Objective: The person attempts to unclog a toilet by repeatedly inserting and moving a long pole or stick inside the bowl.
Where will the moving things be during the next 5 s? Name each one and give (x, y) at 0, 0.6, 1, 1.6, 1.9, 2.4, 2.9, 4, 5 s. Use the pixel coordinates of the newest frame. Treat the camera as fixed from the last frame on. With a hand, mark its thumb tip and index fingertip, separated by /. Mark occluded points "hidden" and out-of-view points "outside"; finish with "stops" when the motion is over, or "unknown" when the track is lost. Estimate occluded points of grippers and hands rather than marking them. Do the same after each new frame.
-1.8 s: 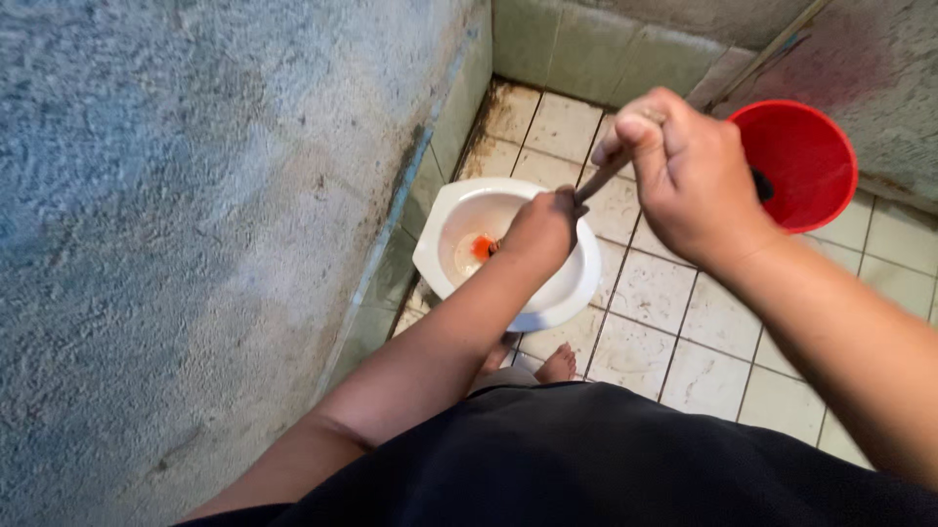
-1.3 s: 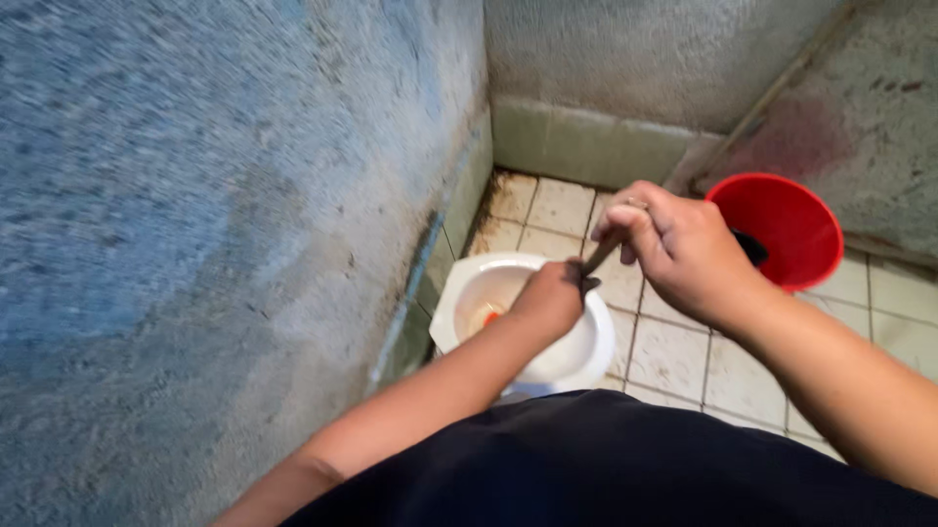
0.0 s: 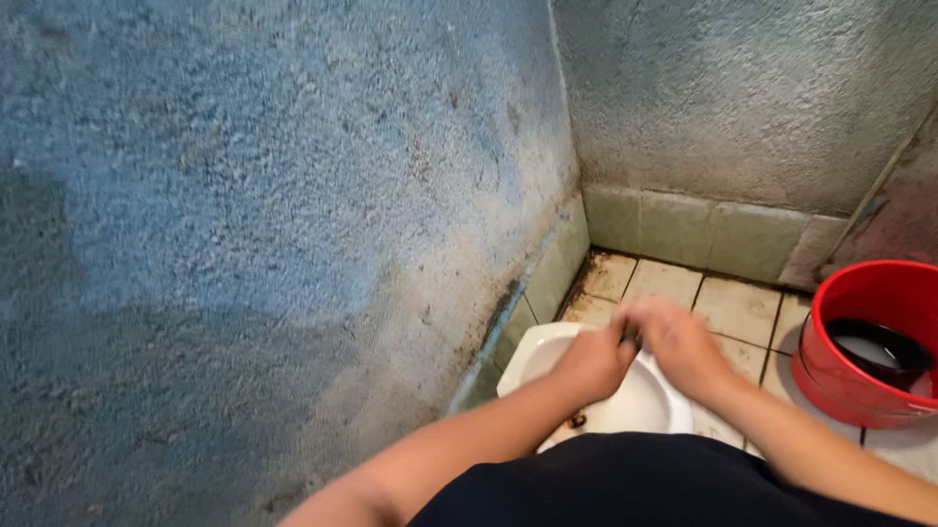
long wooden-handled brush with orange head: (627, 340) (619, 354) (614, 351) (608, 369) (600, 367) (612, 365) (614, 369) (691, 424) (710, 408)
left hand: (632, 347)/(624, 344) (635, 353)/(622, 360) (638, 353)/(630, 360) (632, 370)/(625, 381) (628, 374)/(616, 379) (635, 370)/(625, 356) (626, 384)/(628, 372) (692, 465)/(692, 443) (709, 436)/(712, 427)
right hand: (639, 315)/(617, 317) (626, 311)/(619, 334) (621, 297)/(615, 315) (624, 326)/(606, 353) (605, 344)/(594, 359) (624, 349)/(622, 340) (617, 360)/(615, 349) (723, 359)/(743, 415) (777, 336)/(791, 406)

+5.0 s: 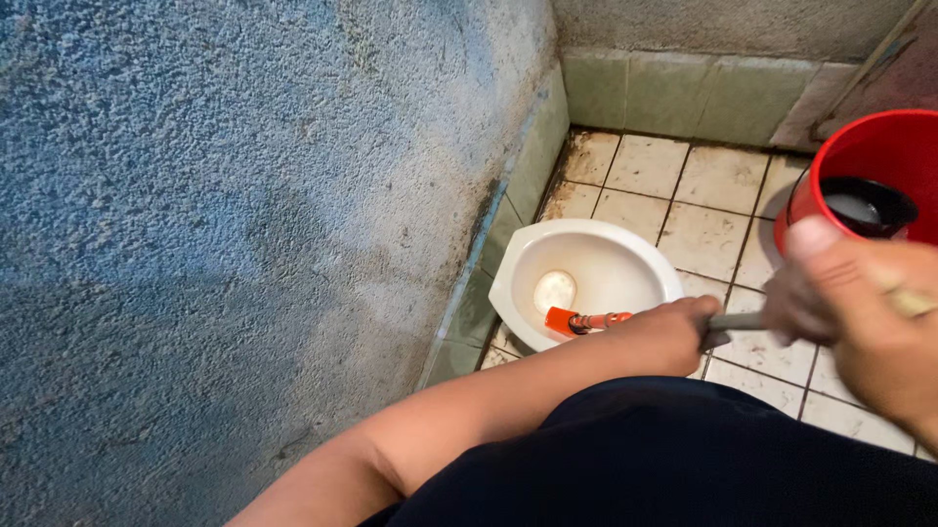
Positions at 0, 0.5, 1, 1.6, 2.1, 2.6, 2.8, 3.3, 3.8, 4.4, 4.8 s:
long wooden-handled brush with orange head: (721, 322) (766, 236) (724, 301) (741, 317) (706, 317) (708, 323) (674, 325) (662, 333) (673, 328) (682, 361) (681, 427)
left hand: (713, 343)/(717, 333) (741, 256)/(747, 242) (713, 298)/(694, 306) (727, 309)/(701, 316) (694, 302)/(666, 316) (689, 311)/(664, 323) (661, 313)/(636, 323) (648, 321)/(636, 330) (656, 315)/(639, 326) (659, 340)/(644, 348) (660, 393)/(641, 397)
right hand: (823, 242)/(833, 325) (934, 229)/(902, 320) outside outside outside outside outside outside outside outside outside

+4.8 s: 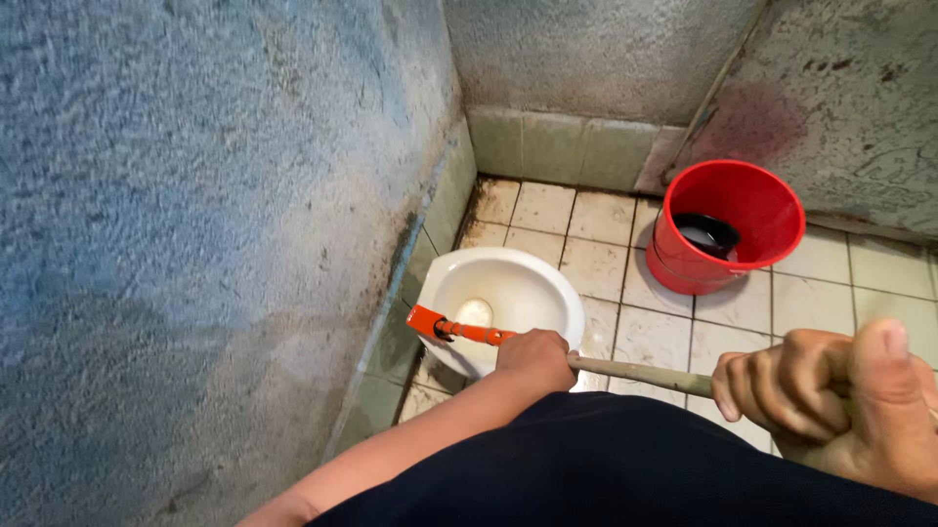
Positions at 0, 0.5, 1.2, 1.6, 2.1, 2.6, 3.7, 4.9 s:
long wooden-handled brush with orange head: (582, 363) (566, 430) (607, 355) (635, 342) (635, 320) (645, 333) (703, 367) (770, 401)
left hand: (573, 357)/(558, 366) (557, 404)/(547, 408) (574, 335)/(567, 340) (584, 322)/(577, 331) (585, 322)/(579, 324) (595, 331)/(589, 340) (654, 370)/(645, 369) (738, 404)/(724, 402)
right hand: (873, 322)/(839, 417) outside (844, 354)/(843, 428) (874, 329)/(874, 391) (854, 240)/(866, 308) (862, 271)/(880, 334) outside outside

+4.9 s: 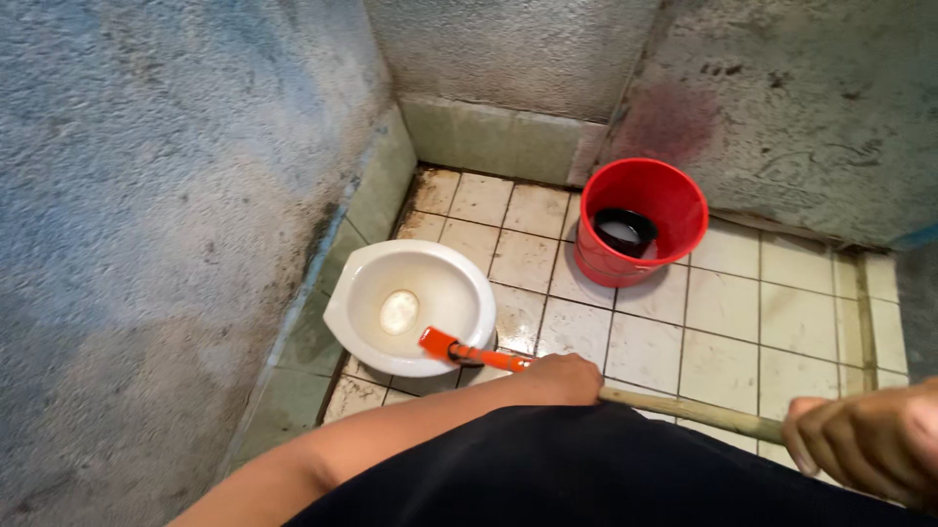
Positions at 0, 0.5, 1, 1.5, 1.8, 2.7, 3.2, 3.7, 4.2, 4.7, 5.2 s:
long wooden-handled brush with orange head: (613, 395) (650, 364) (525, 303) (497, 275) (567, 316) (457, 316) (460, 327) (460, 330) (418, 314) (415, 284) (440, 281)
left hand: (593, 398)/(586, 395) (639, 358)/(628, 358) (515, 306)/(516, 304) (490, 275)/(489, 278) (551, 320)/(547, 320) (452, 302)/(447, 311) (455, 323)/(452, 328) (471, 331)/(466, 325) (443, 316)/(438, 306) (449, 298)/(442, 293) (465, 313)/(441, 280)
right hand: (848, 449)/(871, 479) (901, 466)/(903, 505) (632, 314)/(635, 366) (565, 283)/(574, 326) (729, 314)/(723, 378) (521, 333)/(545, 371) (562, 302)/(575, 356) (547, 282)/(575, 343) (399, 287)/(406, 314) (386, 328)/(435, 319) (430, 244)/(447, 272)

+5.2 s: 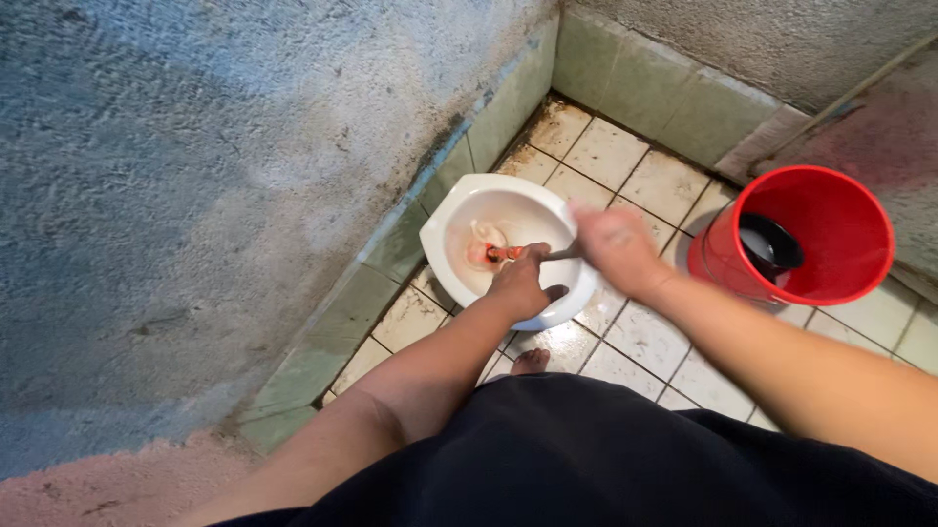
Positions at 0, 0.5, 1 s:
long wooden-handled brush with orange head: (555, 255) (596, 260) (587, 251)
left hand: (565, 293)/(546, 248) (608, 262)/(593, 252) (603, 264)/(590, 245)
right hand: (573, 217)/(576, 251) (646, 232)/(675, 283) (623, 158)/(633, 210)

